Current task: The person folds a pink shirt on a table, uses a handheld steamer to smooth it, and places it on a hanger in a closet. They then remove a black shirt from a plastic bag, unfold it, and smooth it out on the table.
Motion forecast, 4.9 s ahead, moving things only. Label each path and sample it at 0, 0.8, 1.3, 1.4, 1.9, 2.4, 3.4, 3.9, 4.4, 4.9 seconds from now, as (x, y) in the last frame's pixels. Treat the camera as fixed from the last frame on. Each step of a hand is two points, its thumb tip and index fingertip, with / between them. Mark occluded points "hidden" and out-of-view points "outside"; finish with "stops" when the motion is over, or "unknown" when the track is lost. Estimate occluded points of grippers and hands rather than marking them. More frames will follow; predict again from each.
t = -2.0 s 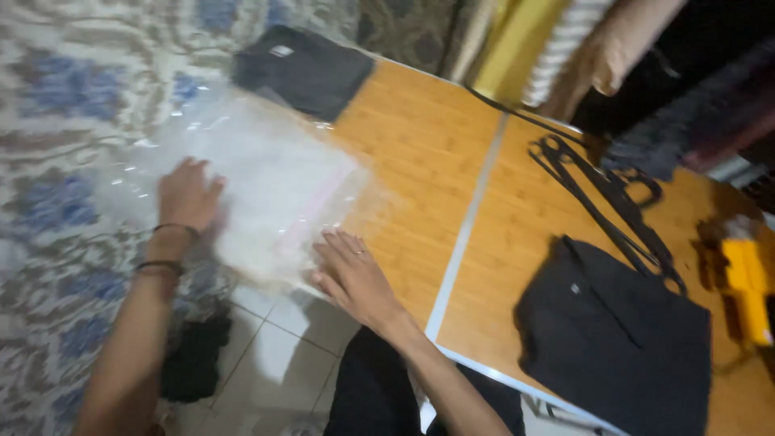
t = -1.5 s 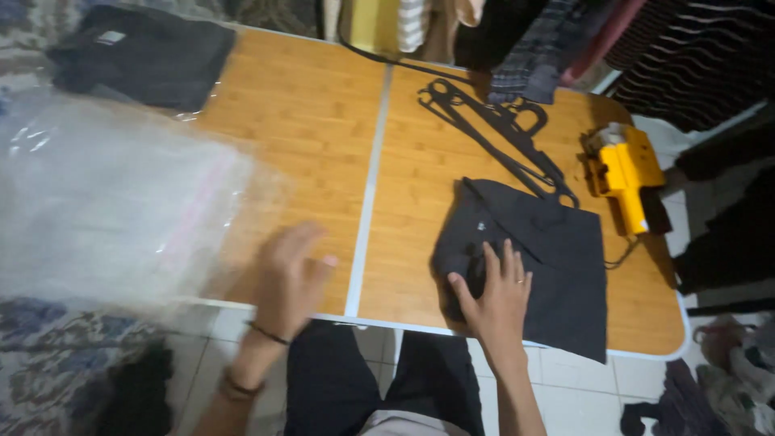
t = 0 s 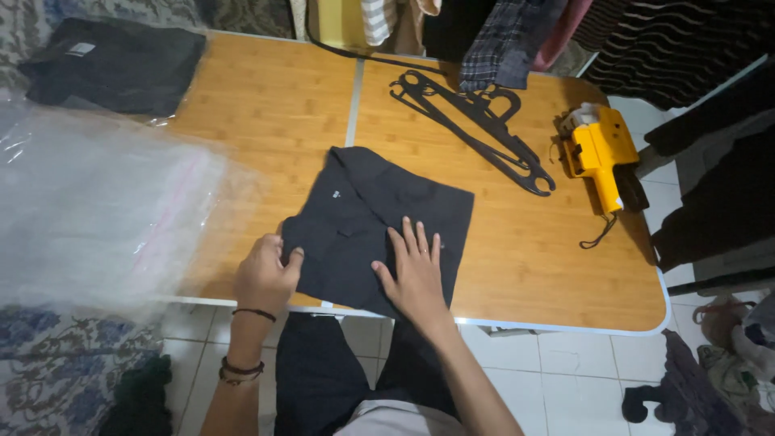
black shirt: (378, 233) (375, 234) (364, 237) (374, 234) (401, 238) (407, 238) (454, 248) (446, 251) (444, 252) (415, 243)
left hand: (299, 247)/(282, 242) (317, 214)/(298, 205) (436, 222)/(429, 207) (472, 239)/(468, 225) (416, 225)/(380, 183) (390, 227)/(382, 209) (469, 252)/(469, 219) (373, 234)/(354, 200) (340, 227)/(344, 215) (241, 198)/(232, 176)
right hand: (378, 263)/(396, 229) (383, 245)/(396, 214) (444, 187)/(423, 190) (468, 186)/(450, 195) (496, 211)/(485, 208) (515, 211)/(500, 208) (633, 256)/(627, 253) (537, 266)/(555, 245) stops

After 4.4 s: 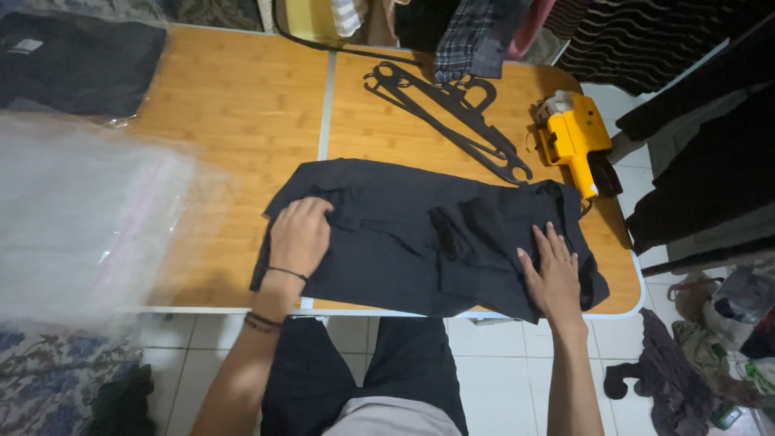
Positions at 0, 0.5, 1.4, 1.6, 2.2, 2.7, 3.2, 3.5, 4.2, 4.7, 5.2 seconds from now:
black shirt: (426, 240) (400, 231) (390, 228) (389, 227) (404, 204) (397, 210) (385, 221) (384, 219) (396, 218) (390, 210) (405, 201)
left hand: (321, 219)/(324, 206) (217, 192)/(206, 170) (288, 201)/(291, 189) (286, 174)/(286, 172) (289, 102)/(281, 102) (292, 104)/(286, 102) (403, 102)/(411, 63) (469, 90)/(464, 59) (442, 115)/(441, 98) (349, 192)/(333, 147) (281, 100)/(272, 91)
right hand: (519, 253)/(537, 228) (521, 252)/(535, 226) (491, 235)/(505, 217) (520, 202)/(524, 194) (600, 57)/(603, 54) (546, 41)/(560, 21) (499, 66)/(507, 47) (514, 60)/(527, 36) (473, 115)/(482, 93) (468, 122)/(484, 103) (405, 179)/(416, 148)

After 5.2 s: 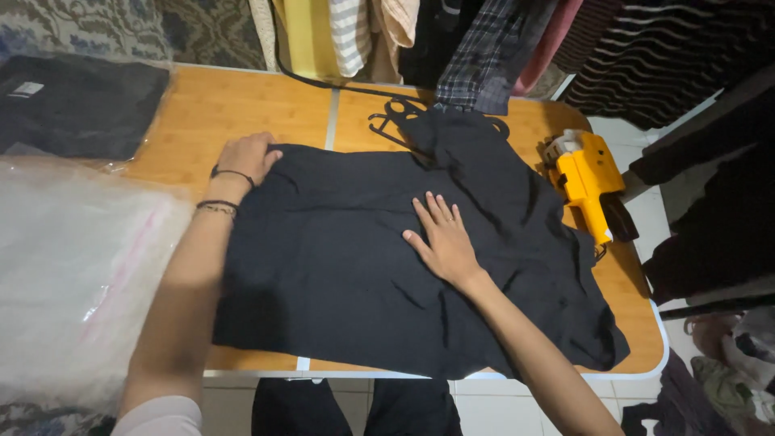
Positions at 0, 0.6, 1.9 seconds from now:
black shirt: (406, 254) (402, 252) (392, 244)
left hand: (280, 153)/(271, 143) (284, 158)/(285, 135) (297, 251)/(291, 246)
right hand: (405, 236)/(417, 202) (405, 237)/(417, 202) (486, 324)/(485, 310)

